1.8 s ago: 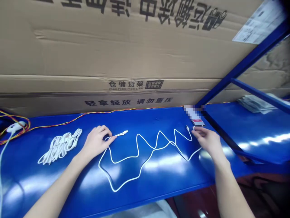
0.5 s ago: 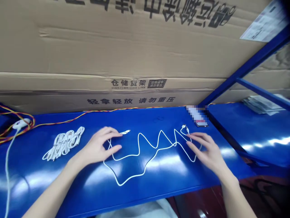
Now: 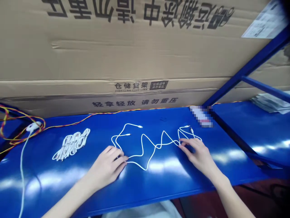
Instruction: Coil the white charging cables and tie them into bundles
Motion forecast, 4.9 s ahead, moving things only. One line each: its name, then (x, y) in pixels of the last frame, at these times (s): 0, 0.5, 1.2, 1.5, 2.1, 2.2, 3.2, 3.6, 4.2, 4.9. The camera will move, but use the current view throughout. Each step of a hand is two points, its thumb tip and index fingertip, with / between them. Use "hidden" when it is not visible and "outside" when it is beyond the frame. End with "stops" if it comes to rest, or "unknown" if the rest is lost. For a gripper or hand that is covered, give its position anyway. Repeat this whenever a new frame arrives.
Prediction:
white charging cable: (152, 143) (150, 140) (141, 148) (143, 144) (151, 134) stops
white charging cable: (150, 160) (148, 153) (141, 153) (145, 151) (148, 141) (147, 141) (154, 135) stops
white charging cable: (83, 138) (83, 138) (83, 138) (83, 138) (83, 138) (83, 138) (95, 133) (133, 147) (132, 151) (135, 146)
left hand: (125, 162)/(129, 160) (126, 160)/(123, 159) (121, 159)/(123, 159) (126, 156)/(125, 154) (126, 149)/(126, 147) (126, 150)/(126, 147) (100, 134)/(100, 130) (135, 149)/(138, 144) (134, 155)/(135, 150) (125, 133)/(124, 135)
right hand: (181, 145)/(178, 140) (175, 138)/(173, 136) (129, 131)/(127, 132) (138, 129)/(133, 124) (193, 139)/(192, 138) (193, 138)/(192, 138) (155, 127)/(151, 122) (136, 146)/(133, 142) (136, 152)/(132, 148) (144, 150)/(139, 148)

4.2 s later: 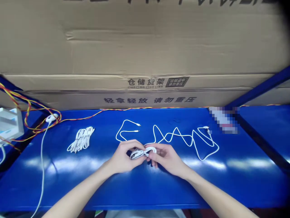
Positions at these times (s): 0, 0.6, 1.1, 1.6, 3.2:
white charging cable: (144, 153) (147, 149) (195, 115) (179, 121) (161, 131)
left hand: (145, 157)/(146, 152) (137, 133)/(135, 134) (155, 107)/(151, 108) (177, 115)/(176, 114) (84, 117)/(83, 110)
right hand: (148, 154)/(143, 149) (158, 155)/(152, 151) (202, 118)/(196, 115) (191, 120)/(181, 122) (184, 122)/(179, 122)

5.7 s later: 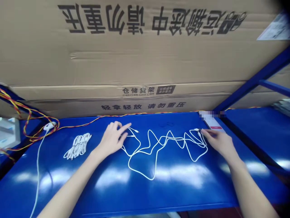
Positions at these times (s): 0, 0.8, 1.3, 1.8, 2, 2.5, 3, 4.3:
white charging cable: (153, 148) (153, 148) (153, 148) (153, 148) (153, 148) (153, 148) (148, 159) (152, 161)
white charging cable: (155, 170) (151, 179) (147, 180) (152, 180) (156, 182) (155, 183) (151, 181) (161, 184)
left hand: (126, 133)/(129, 124) (118, 153)/(123, 147) (117, 146)/(114, 135) (120, 135)/(120, 129) (125, 136)/(126, 129) (127, 143)/(122, 138) (124, 141)/(126, 135) (127, 141)/(125, 141)

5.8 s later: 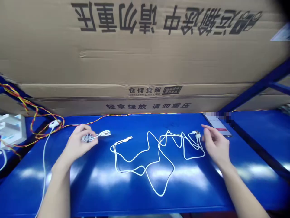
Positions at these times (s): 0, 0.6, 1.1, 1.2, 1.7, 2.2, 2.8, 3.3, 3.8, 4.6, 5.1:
white charging cable: (97, 136) (144, 141) (144, 149) (142, 151) (149, 142) (168, 124) (161, 130) (123, 130) (97, 118) (66, 145) (40, 151)
left hand: (97, 138)/(95, 137) (143, 146)/(141, 141) (144, 148)/(144, 149) (142, 145)/(143, 145) (141, 156)/(138, 159) (143, 128)/(143, 129) (155, 122)/(159, 122) (124, 128)/(128, 126) (78, 117)/(82, 116) unknown
right hand: (204, 130)/(201, 126) (148, 142)/(144, 137) (149, 148)/(143, 148) (150, 149)/(144, 147) (157, 139)/(153, 136) (176, 124)/(171, 122) (167, 130)/(161, 126) (152, 139)/(149, 137) (175, 125)/(173, 124) (159, 118)/(156, 118) (122, 134)/(120, 132)

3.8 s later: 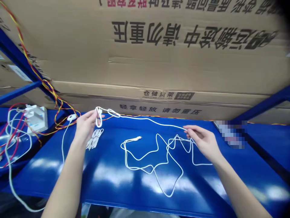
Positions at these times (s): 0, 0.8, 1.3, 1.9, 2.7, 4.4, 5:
white charging cable: (116, 114) (85, 136) (71, 136) (167, 127) (172, 171) (184, 155) (171, 157)
right hand: (187, 129)/(184, 128) (170, 121)/(166, 121) (136, 131)/(133, 130) (172, 134)/(170, 140) (222, 179)/(206, 184) unknown

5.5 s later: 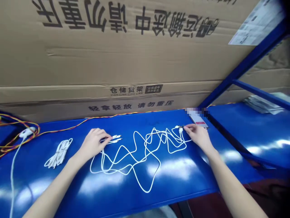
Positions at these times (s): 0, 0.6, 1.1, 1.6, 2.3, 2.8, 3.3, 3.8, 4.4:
white charging cable: (152, 150) (145, 152) (144, 154) (144, 154) (144, 154) (144, 154) (144, 154) hidden hidden
white charging cable: (61, 153) (61, 153) (66, 149) (70, 145) (127, 152) (119, 153) (96, 129) (114, 147) (110, 140)
left hand: (112, 138)/(111, 139) (112, 146)/(114, 140) (85, 143)/(87, 140) (71, 149)/(70, 144) (127, 155)/(128, 150) (119, 159)/(114, 155) (97, 135)/(94, 130) (116, 151)/(114, 143) (107, 145)/(105, 132)
right hand: (184, 127)/(185, 128) (185, 129)/(185, 130) (181, 132)/(181, 131) (159, 132)/(158, 132) (132, 154)/(128, 152) (141, 145)/(141, 151) (152, 121)/(153, 122) (126, 146)/(121, 138) (135, 133)/(137, 127)

